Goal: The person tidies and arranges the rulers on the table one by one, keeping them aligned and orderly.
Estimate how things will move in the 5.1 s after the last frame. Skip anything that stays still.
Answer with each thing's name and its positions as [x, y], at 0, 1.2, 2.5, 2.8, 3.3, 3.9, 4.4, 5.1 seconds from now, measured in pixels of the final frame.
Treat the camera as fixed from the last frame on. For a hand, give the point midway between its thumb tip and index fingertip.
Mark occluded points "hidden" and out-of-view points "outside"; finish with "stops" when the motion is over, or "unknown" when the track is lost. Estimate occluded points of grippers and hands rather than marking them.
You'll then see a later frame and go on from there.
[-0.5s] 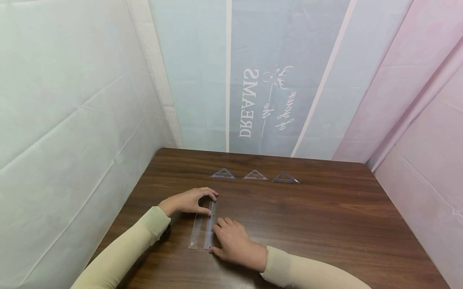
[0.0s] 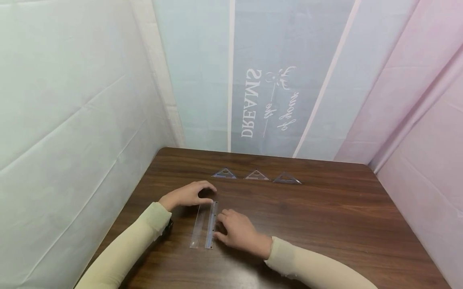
left hand: [217, 198] [224, 175] stops
right hand: [219, 233] [234, 180] stops

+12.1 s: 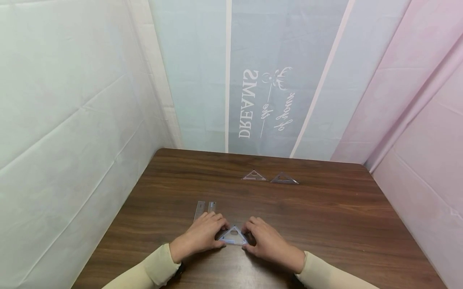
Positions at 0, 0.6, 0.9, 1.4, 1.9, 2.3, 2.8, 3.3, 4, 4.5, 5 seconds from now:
left hand: [230, 240] [230, 240] [232, 236] [233, 227] [235, 214] [236, 203] [238, 192] [242, 185] [249, 179] [253, 177] [254, 179]
right hand: [246, 244] [245, 245] [245, 244] [247, 240] [251, 223] [253, 211] [257, 200] [261, 189] [263, 181] stops

